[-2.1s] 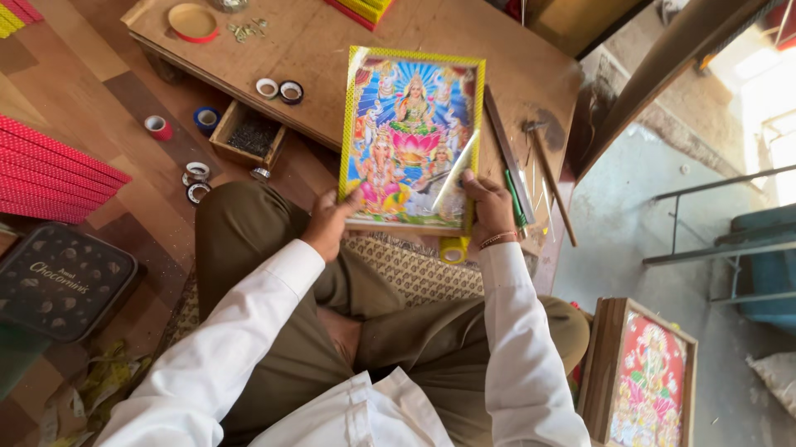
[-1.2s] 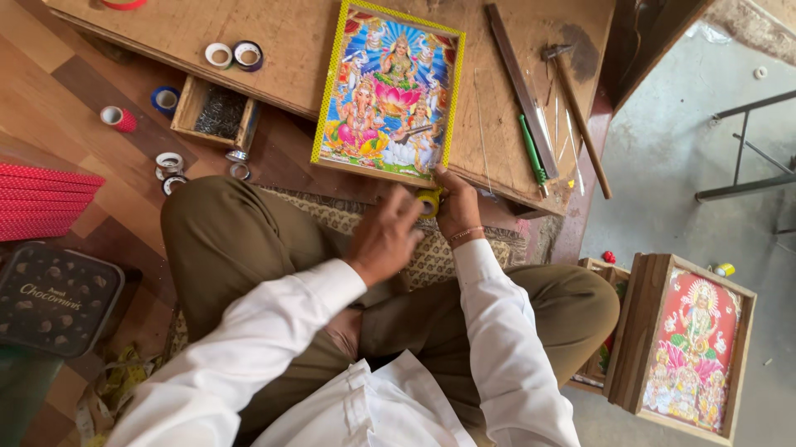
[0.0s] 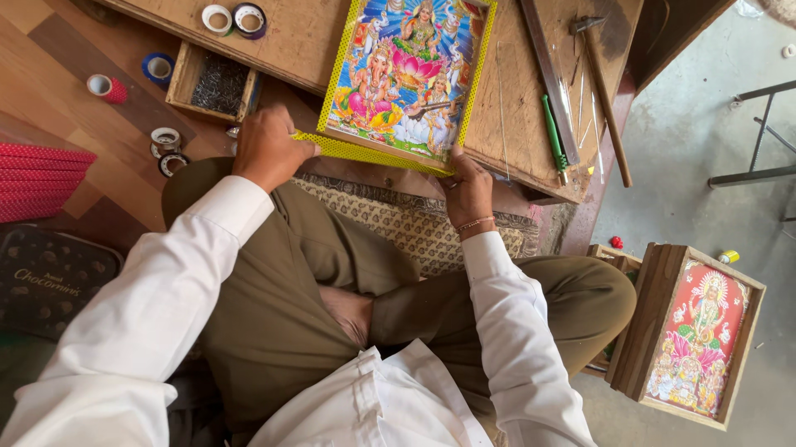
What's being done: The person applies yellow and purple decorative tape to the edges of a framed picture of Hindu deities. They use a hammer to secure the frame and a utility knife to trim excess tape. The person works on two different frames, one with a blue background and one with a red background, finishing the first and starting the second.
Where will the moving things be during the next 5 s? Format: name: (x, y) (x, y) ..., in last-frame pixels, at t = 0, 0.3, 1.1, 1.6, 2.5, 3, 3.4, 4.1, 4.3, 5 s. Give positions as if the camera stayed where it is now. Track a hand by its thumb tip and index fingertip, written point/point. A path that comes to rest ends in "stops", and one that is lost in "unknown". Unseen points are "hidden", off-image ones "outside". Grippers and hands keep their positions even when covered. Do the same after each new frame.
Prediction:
yellow-edged framed deity picture with blue background: (407, 72) (405, 76) (405, 73) (402, 75) (399, 77) (405, 76) (404, 66) (404, 56) (401, 55) (407, 58)
left hand: (316, 148)/(290, 137) (322, 149)/(313, 133) (322, 140)/(313, 134) (324, 138)/(313, 133) (323, 141)/(313, 136) (338, 149)/(331, 153) (347, 147)/(344, 153) (374, 152)/(372, 147) (376, 153)/(374, 148) (371, 157)/(377, 156)
right hand: (461, 152)/(448, 155) (458, 183)/(463, 163) (453, 170)/(458, 167) (453, 169)/(458, 166) (456, 168)/(461, 164) (461, 151)/(474, 157) (358, 139)/(376, 135) (506, 134)/(539, 129) (515, 127)/(544, 107) (411, 212)/(411, 173)

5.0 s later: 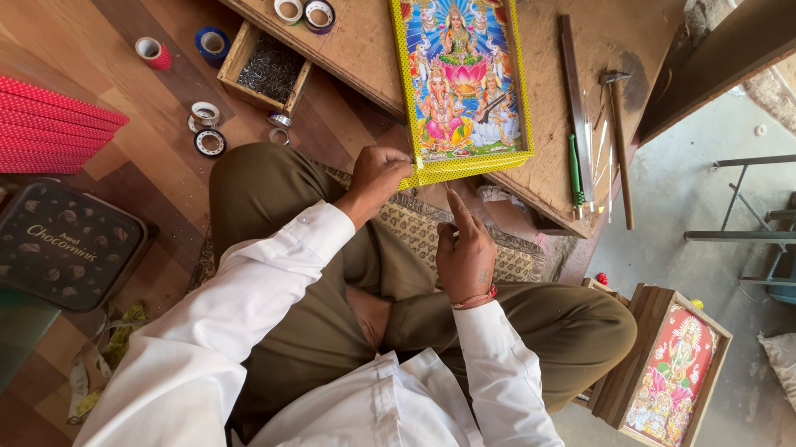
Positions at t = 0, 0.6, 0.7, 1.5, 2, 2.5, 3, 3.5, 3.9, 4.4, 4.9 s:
yellow-edged framed deity picture with blue background: (463, 82) (463, 80) (465, 78) (465, 78) (474, 81) (522, 102) (529, 139) (471, 177) (470, 186) (470, 191) (483, 198)
yellow tape roll: hidden hidden hidden (345, 33) (357, 48) stops
left hand: (410, 167)/(413, 167) (411, 163)/(417, 160) (410, 164)/(417, 162) (390, 61)/(381, 18) (448, 144)/(446, 152) (506, 186)/(505, 185) (474, 120)/(451, 69) (413, 139)/(412, 113) (426, 146)/(422, 136) (424, 144)/(418, 143) (509, 198)/(493, 183)
right hand: (445, 226)/(453, 190) (437, 205)/(444, 169) (435, 201)/(441, 166) (476, 172)/(492, 154) (441, 194)/(476, 187) (541, 176)/(537, 171) (627, 190)/(633, 171) (547, 192)/(548, 185) (563, 198)/(552, 200) (561, 206)/(553, 203) (562, 206)/(550, 204)

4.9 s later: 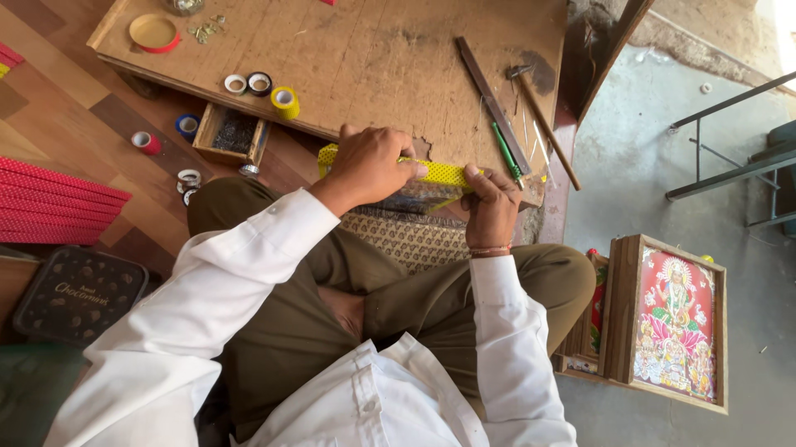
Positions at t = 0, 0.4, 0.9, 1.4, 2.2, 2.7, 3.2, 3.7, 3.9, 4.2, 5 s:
yellow-edged framed deity picture with blue background: (410, 183) (414, 185) (417, 183) (395, 186) (370, 180) (383, 171) (376, 174) (397, 175) (400, 173) (397, 169) (393, 162)
left hand: (423, 172)/(407, 165) (424, 160)/(406, 168) (425, 160)/(413, 160) (418, 149)/(404, 132) (344, 138)/(342, 145) (347, 142)/(347, 145) (343, 127)/(340, 130) (358, 163)/(361, 149) (360, 161)/(352, 146) (364, 156)/(339, 128) (352, 133)/(341, 126)
right hand: (473, 169)/(467, 172) (473, 169)/(467, 170) (464, 180)/(479, 162) (413, 182)/(411, 167) (371, 192)/(370, 169) (368, 171)/(364, 154) (371, 169)/(375, 150) (428, 173)/(436, 158) (454, 175)/(466, 158) (445, 163)/(476, 139) (454, 141)/(468, 131)

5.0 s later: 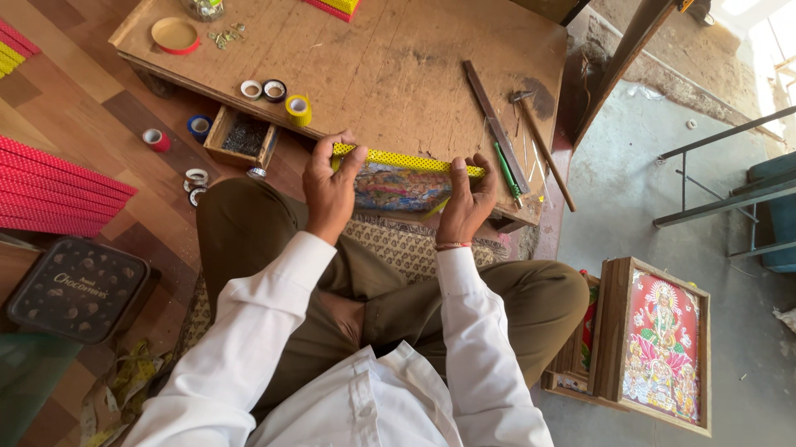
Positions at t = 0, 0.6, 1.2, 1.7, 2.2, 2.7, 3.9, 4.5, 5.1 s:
wooden-handled hammer: (546, 149) (546, 149) (546, 149) (541, 144) (565, 137) (490, 188) (493, 191) (562, 153) (541, 137)
left hand: (363, 149)/(352, 141) (362, 148)/(349, 131) (438, 165)/(455, 152) (434, 167)/(449, 154) (437, 162)/(445, 152) (437, 151)/(445, 144) (439, 150)/(443, 147) (441, 156)/(456, 143) (436, 160)/(449, 138)
right hand: (460, 162)/(474, 153) (448, 176)/(462, 156) (480, 189)/(488, 163) (551, 176)/(561, 176) (544, 194)/(547, 182) (510, 251)/(515, 231) (509, 249)/(516, 229) (562, 196)/(561, 187) (539, 146)/(547, 128)

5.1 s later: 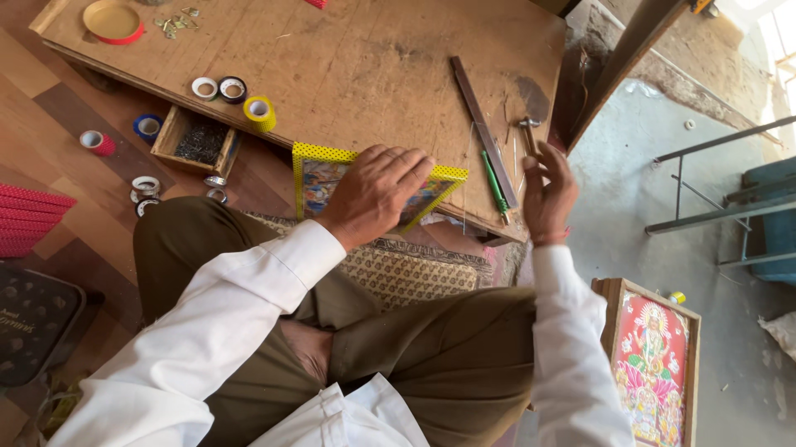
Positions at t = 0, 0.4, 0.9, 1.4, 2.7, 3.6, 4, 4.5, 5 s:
yellow-edged framed deity picture with blue background: (373, 186) (383, 195) (378, 191) (432, 114) (372, 145) (356, 131) stops
yellow tape roll: (260, 113) (260, 113) (260, 113) (260, 113) (170, 62) stops
wooden-handled hammer: (532, 147) (541, 186) stops
purple striped tape roll: (233, 89) (233, 89) (233, 89) (233, 89) (233, 89) (350, 148) (381, 163) (376, 170) (348, 204)
left hand: (412, 181)/(427, 156) (349, 167)/(360, 141) (325, 166)/(310, 140) (335, 184)/(348, 185) (158, 80)/(163, 51) (338, 168)/(349, 154) (367, 182)/(383, 165) (362, 186)/(376, 173) (356, 216)/(344, 210)
right hand: (530, 160)/(539, 140) (439, 181)/(444, 158) (448, 193)/(451, 178) (554, 141)/(545, 165) (447, 173)/(455, 170) (376, 194)/(391, 154) (386, 187)/(391, 163) (399, 178)/(397, 173) (374, 203)/(372, 202)

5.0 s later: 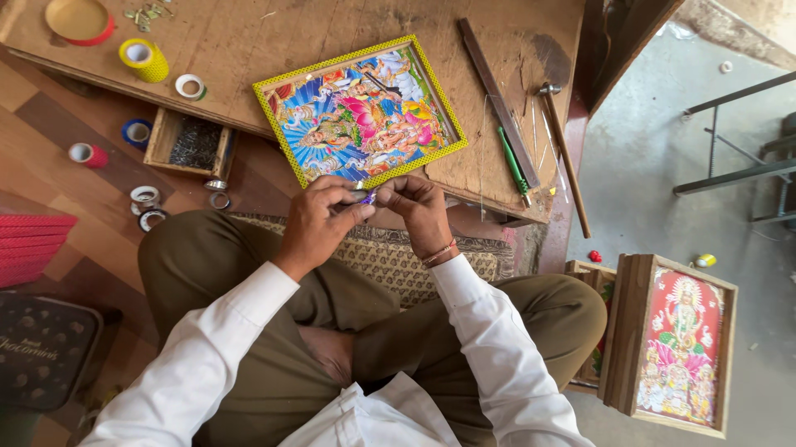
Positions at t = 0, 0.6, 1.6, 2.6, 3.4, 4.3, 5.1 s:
purple striped tape roll: (358, 199) (303, 207) (307, 207) (308, 202) (316, 195) (318, 188) (313, 187)
left hand: (368, 211)/(355, 204) (326, 204)/(306, 204) (329, 205)/(315, 205) (326, 201)/(313, 202) (337, 194)/(316, 178) (343, 184)/(318, 173) (333, 183)/(319, 171)
right hand: (386, 193)/(383, 192) (470, 143)/(472, 144) (469, 142)/(471, 146) (471, 141)/(474, 137) (459, 108)/(472, 100) (478, 164)/(503, 157) (375, 192)/(381, 163)

